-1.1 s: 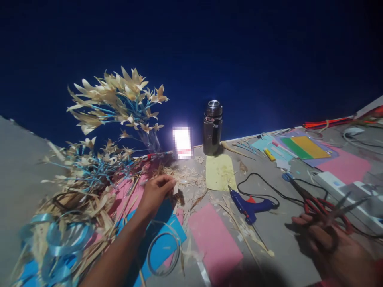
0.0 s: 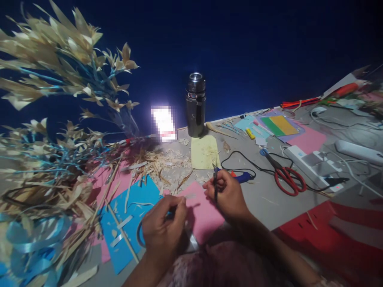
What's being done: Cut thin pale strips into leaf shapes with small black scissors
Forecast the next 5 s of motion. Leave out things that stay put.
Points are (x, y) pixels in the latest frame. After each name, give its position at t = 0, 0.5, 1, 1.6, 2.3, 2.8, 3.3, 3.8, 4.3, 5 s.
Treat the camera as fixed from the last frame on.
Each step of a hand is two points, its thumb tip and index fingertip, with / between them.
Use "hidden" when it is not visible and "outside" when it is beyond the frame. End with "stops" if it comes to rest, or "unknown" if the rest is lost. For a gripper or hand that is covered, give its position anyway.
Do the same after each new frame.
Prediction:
small black scissors: (215, 183) (217, 186) (216, 184) (215, 184) (215, 186) (216, 193) (203, 216) (202, 214) (200, 216) (197, 227)
thin pale strip: (186, 200) (187, 199) (195, 203) (193, 198) (190, 198) (191, 195) (185, 203) (181, 204) (174, 208) (173, 214)
left hand: (184, 199)/(187, 208) (182, 200)/(184, 207) (191, 203)/(191, 196) (190, 203)/(185, 205) (196, 204)/(193, 203) (198, 201)/(195, 204) (185, 205)/(182, 212) (162, 198)/(176, 206) (179, 208)/(175, 215) (177, 213)/(173, 219)
right hand: (204, 189)/(212, 185) (207, 192)/(212, 187) (200, 209)/(204, 196) (201, 203)/(204, 189) (195, 201)/(205, 191) (193, 199)/(204, 193) (208, 239)/(208, 239) (205, 237)/(212, 233) (203, 242)/(206, 241) (201, 252)/(212, 246)

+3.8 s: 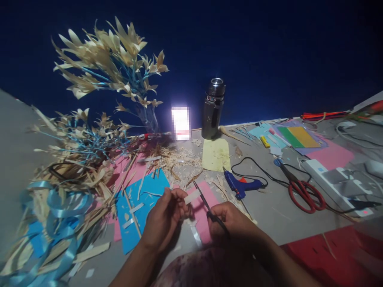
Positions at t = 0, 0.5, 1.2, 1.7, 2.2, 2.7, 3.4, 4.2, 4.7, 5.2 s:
small black scissors: (209, 211) (207, 213) (204, 223) (204, 220) (219, 186) (205, 203) (199, 213) stops
thin pale strip: (192, 197) (185, 199) (184, 205) (184, 206) (199, 208) (188, 191) (189, 194) stops
left hand: (176, 188)/(187, 199) (190, 200)/(186, 206) (187, 204)/(184, 210) (188, 204)/(184, 212) (198, 205)/(195, 209) (190, 196)/(184, 198) (192, 196)/(188, 200) stops
right hand: (211, 234)/(219, 231) (209, 238)/(212, 237) (206, 248)/(217, 244) (204, 243)/(212, 242) (203, 205)/(206, 199) (196, 215)/(201, 224) (198, 236)/(202, 239) (199, 236)/(204, 237) (200, 237)/(205, 238) (201, 239)/(207, 239)

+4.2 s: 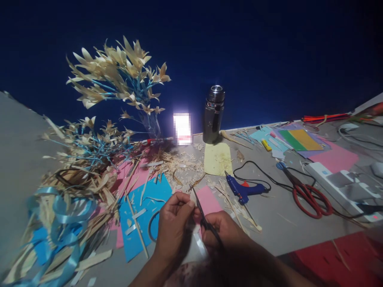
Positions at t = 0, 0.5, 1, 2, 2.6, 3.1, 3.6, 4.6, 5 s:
small black scissors: (203, 218) (204, 219) (204, 219) (215, 206) (205, 224) (205, 225) (213, 208) (206, 225) (206, 226)
thin pale strip: (193, 199) (193, 198) (193, 199) (197, 208) (193, 203) (192, 203) (195, 204) (195, 209) (195, 209)
left hand: (196, 201)/(191, 205) (195, 201)/(191, 206) (195, 203)/(190, 207) (200, 205)/(194, 209) (194, 198)/(189, 205) (194, 198)/(188, 204) (198, 202)/(192, 204) (195, 206)/(191, 214) (196, 207)/(190, 212)
right hand: (202, 242)/(207, 243) (204, 243)/(209, 245) (204, 245)/(210, 245) (206, 230)/(206, 220) (204, 249)/(208, 251) (205, 251)/(211, 249) (199, 230)/(206, 224) (207, 253)/(217, 247) (210, 254)/(216, 248)

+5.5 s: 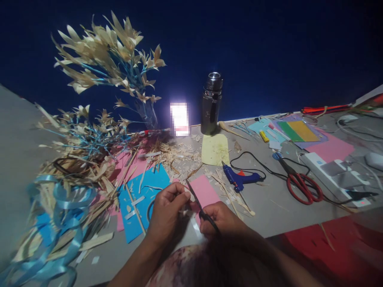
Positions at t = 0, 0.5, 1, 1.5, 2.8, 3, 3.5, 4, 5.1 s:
small black scissors: (202, 210) (219, 185) (208, 195) (200, 202) (201, 202) (201, 202) (201, 201) (221, 184) (216, 178)
thin pale strip: (190, 195) (200, 200) (192, 187) (191, 183) (192, 183) (192, 184) (192, 184) (203, 202) (201, 193)
left hand: (192, 192)/(186, 197) (200, 198)/(199, 202) (194, 187)/(190, 193) (193, 183)/(189, 189) (195, 186)/(190, 190) (194, 186)/(191, 190) (193, 186)/(191, 191) (204, 195)/(201, 204) (204, 194)/(205, 190)
right hand: (199, 231)/(207, 231) (201, 205)/(205, 197) (198, 204)/(202, 216) (193, 219)/(202, 226) (199, 219)/(203, 227) (200, 221)/(202, 228) (194, 216)/(203, 227) (204, 200)/(209, 193) (206, 190)/(209, 191)

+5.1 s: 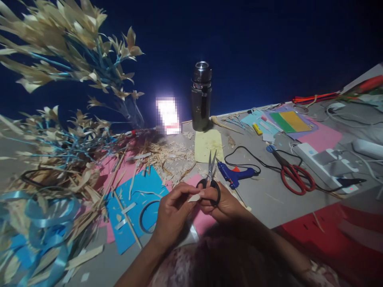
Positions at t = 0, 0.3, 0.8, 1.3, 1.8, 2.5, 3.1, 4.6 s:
small black scissors: (209, 179) (205, 183) (195, 206) (192, 208) (192, 209) (192, 211) (199, 199) (213, 181)
thin pale strip: (194, 198) (195, 202) (182, 190) (180, 191) (180, 194) (180, 197) (182, 195) (196, 198)
left hand: (197, 199)/(198, 195) (195, 201)/(197, 201) (185, 190)/(181, 196) (184, 191)/(181, 198) (183, 195)/(180, 200) (182, 198)/(178, 203) (185, 193)/(182, 200) (197, 195)/(193, 204)
right hand: (200, 195)/(203, 194) (195, 198)/(201, 198) (193, 222)/(194, 225) (192, 228)/(199, 232) (193, 230)/(200, 230) (192, 232)/(202, 231) (189, 215)/(197, 222) (195, 203)/(201, 191)

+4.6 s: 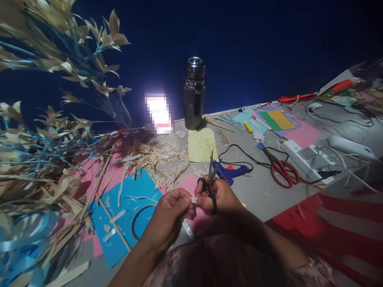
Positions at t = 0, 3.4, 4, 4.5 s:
small black scissors: (210, 182) (265, 179) (230, 197) (199, 206)
right hand: (193, 205)/(198, 193) (253, 179)/(255, 180) (228, 210)/(226, 218) (193, 236)/(197, 235)

